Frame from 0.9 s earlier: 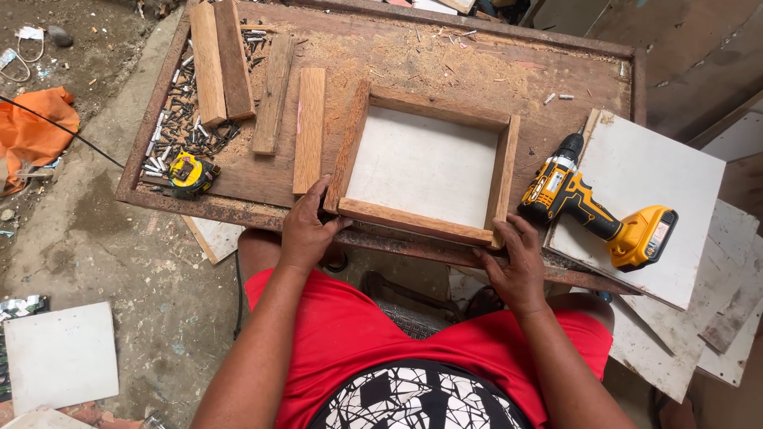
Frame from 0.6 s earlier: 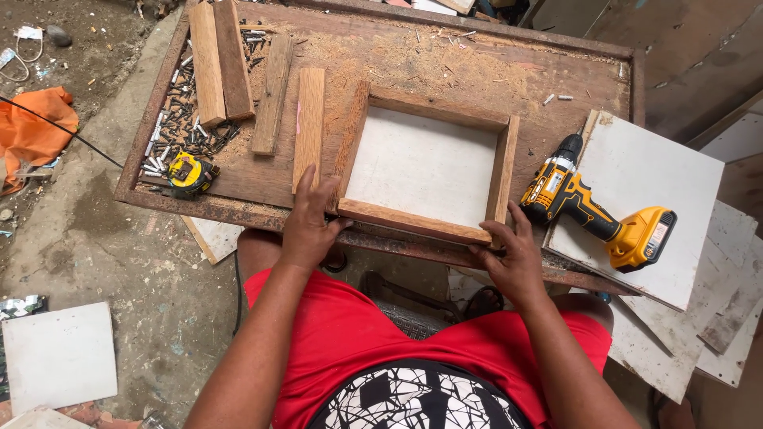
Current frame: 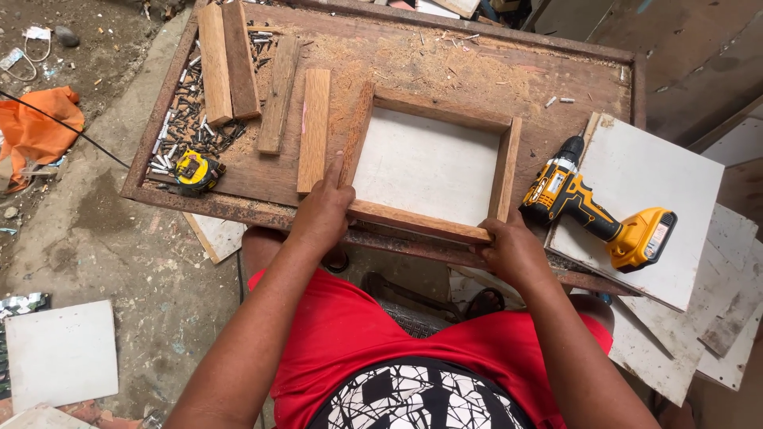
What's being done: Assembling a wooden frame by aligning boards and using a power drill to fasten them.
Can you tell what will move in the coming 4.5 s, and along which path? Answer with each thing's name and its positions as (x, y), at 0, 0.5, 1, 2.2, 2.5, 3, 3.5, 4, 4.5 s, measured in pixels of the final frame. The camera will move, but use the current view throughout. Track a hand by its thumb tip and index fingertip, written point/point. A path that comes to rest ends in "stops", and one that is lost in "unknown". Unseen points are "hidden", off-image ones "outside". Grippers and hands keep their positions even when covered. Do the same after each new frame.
left hand: (341, 214)/(345, 204) (340, 212)/(348, 204) (337, 212)/(348, 205) (343, 219)/(360, 177) (415, 246)/(423, 201) (435, 240)/(439, 208) (433, 237)/(437, 211) (436, 244)/(443, 203) (237, 137)/(243, 126)
right hand: (483, 252)/(478, 233) (476, 250)/(478, 228) (475, 247)/(478, 232) (480, 251)/(514, 198) (481, 250)/(512, 200) (478, 251)/(508, 203) (479, 248)/(509, 201) (480, 249)/(508, 205) (504, 253)/(518, 211)

